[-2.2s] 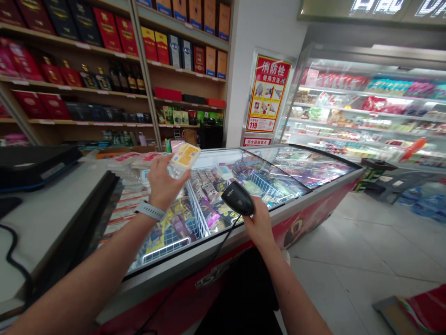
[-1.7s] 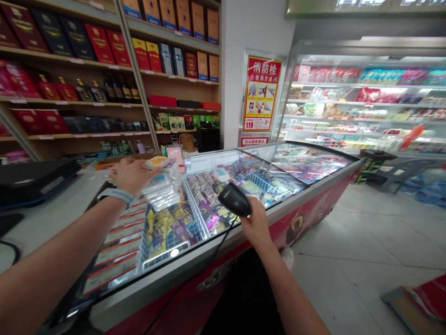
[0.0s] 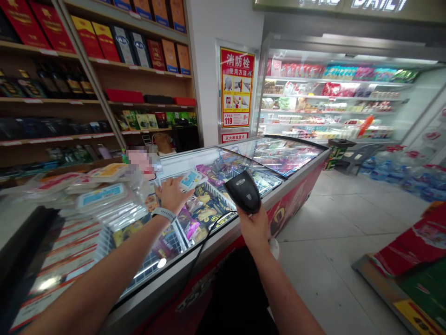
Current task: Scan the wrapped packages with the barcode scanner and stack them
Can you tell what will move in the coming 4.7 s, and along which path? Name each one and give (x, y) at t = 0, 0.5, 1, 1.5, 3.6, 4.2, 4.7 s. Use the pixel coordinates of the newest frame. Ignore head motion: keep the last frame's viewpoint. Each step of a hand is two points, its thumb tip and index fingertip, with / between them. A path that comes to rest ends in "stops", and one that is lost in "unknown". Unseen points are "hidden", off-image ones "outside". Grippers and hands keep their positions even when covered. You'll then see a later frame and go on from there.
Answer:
black barcode scanner: (243, 193) (218, 191) (204, 196) (204, 196) (221, 191) (252, 188) (256, 190)
wrapped package with blue label: (189, 181) (184, 177) (184, 177) (183, 175) (71, 174) (81, 173) (81, 173)
left hand: (193, 188)/(183, 179) (184, 188)/(175, 175) (184, 187)/(175, 175) (184, 186)/(173, 175) (88, 162)/(71, 160) (208, 175)/(192, 180) (207, 181)/(194, 178)
right hand: (238, 204)/(242, 195) (222, 204)/(223, 194) (215, 209)/(211, 199) (215, 209)/(212, 199) (226, 206)/(226, 195) (244, 197)/(247, 191) (247, 199)/(250, 191)

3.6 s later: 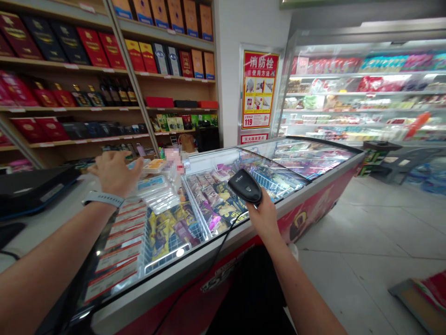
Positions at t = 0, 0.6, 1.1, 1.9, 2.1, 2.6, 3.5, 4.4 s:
black barcode scanner: (245, 187) (275, 186) (279, 188) (245, 190) (235, 194) (233, 195) stops
wrapped package with purple label: (222, 171) (222, 171) (225, 174) (205, 175) (201, 176) stops
left hand: (143, 156)/(131, 154) (231, 173)/(215, 176) (228, 178)/(217, 175) (208, 185)/(200, 172) (203, 185)/(196, 172) (203, 186)/(192, 171) stops
right hand: (249, 201)/(250, 191) (267, 194)/(269, 188) (271, 196)/(273, 189) (248, 203)/(249, 194) (243, 206)/(241, 196) stops

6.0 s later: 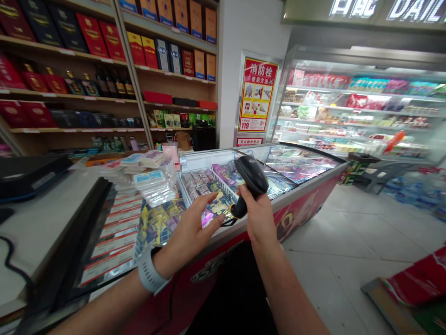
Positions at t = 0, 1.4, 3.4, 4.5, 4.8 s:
black barcode scanner: (252, 179) (74, 141) (139, 184) (157, 172) (157, 174)
wrapped package with blue label: (149, 177) (149, 177) (183, 175) (198, 150) (197, 157)
left hand: (221, 213)/(216, 192) (74, 160)/(39, 150) (137, 196)/(129, 194) (164, 186)/(159, 179) (166, 186)/(159, 182)
right hand: (241, 185)/(242, 183) (125, 224)/(139, 219) (188, 181)/(189, 169) (202, 159)/(206, 147) (202, 163)/(206, 152)

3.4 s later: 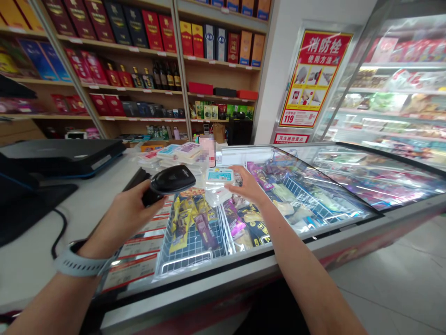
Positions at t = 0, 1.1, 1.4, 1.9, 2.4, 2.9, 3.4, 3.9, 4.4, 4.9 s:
black barcode scanner: (171, 181) (191, 171) (191, 175) (192, 177) (192, 176) (192, 177) (194, 178) (193, 179) (195, 179) hidden
wrapped package with blue label: (220, 176) (243, 145) (241, 154) (242, 153) (240, 152) (237, 153) stops
left hand: (167, 198)/(160, 192) (198, 191)/(193, 179) (200, 193)/(192, 184) (199, 194)/(188, 191) (198, 191)/(190, 184) (197, 191)/(190, 185) (198, 192)/(190, 186) (198, 192)/(190, 188) (194, 192)/(188, 190) unknown
right hand: (225, 185)/(228, 169) (244, 158)/(252, 143) (244, 163)/(251, 149) (244, 164)/(253, 150) (242, 165)/(250, 150) (239, 167)/(247, 150) stops

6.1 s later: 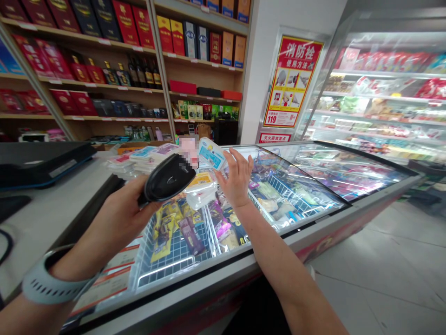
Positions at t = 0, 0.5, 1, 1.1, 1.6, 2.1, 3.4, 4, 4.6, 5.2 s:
black barcode scanner: (169, 179) (176, 184) (168, 180) (167, 180) (164, 178) (159, 175) (174, 185) (175, 185) (162, 181) (148, 176)
wrapped package with blue label: (211, 154) (212, 154) (243, 163) (243, 168) (241, 173) (241, 175) hidden hidden hidden hidden
wrapped package with yellow label: (201, 181) (201, 181) (201, 181) (201, 181) (201, 181) (201, 181) (212, 159) (212, 159) (245, 158) (241, 172)
left hand: (164, 198)/(163, 186) (171, 201)/(171, 194) (166, 200)/(165, 189) (167, 199)/(165, 187) (163, 197)/(160, 188) (157, 196)/(155, 183) (171, 206)/(170, 190) (172, 205)/(170, 191) unknown
right hand: (215, 168)/(223, 153) (215, 168)/(223, 152) (244, 170)/(253, 162) (244, 173)/(254, 166) (238, 176)/(250, 170) (206, 188)/(208, 168) (213, 171)/(225, 157) (212, 172)/(222, 158) (242, 164)/(256, 160) (235, 173)/(248, 167)

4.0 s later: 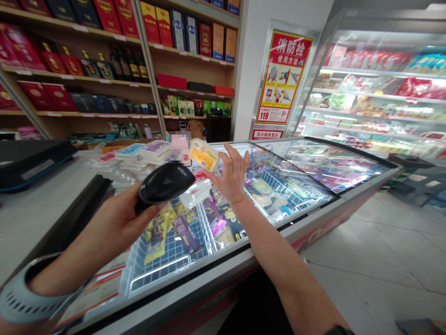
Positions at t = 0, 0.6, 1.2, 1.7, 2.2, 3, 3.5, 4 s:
black barcode scanner: (166, 183) (151, 179) (136, 175) (135, 174) (141, 176) (143, 176) (145, 175) (166, 181)
wrapped package with yellow label: (205, 155) (239, 154) (235, 169) (234, 169) (234, 169) (234, 169) (234, 169) hidden
wrapped package with red label: (199, 176) (199, 176) (199, 176) (199, 176) (195, 181) (191, 186) (199, 171) (213, 151)
right hand: (205, 169)/(215, 154) (236, 160)/(250, 156) (229, 170)/(242, 163) (200, 184)/(199, 167) (199, 192)/(199, 171) (198, 195)/(196, 175) (203, 182)/(209, 163) (214, 165)/(224, 147)

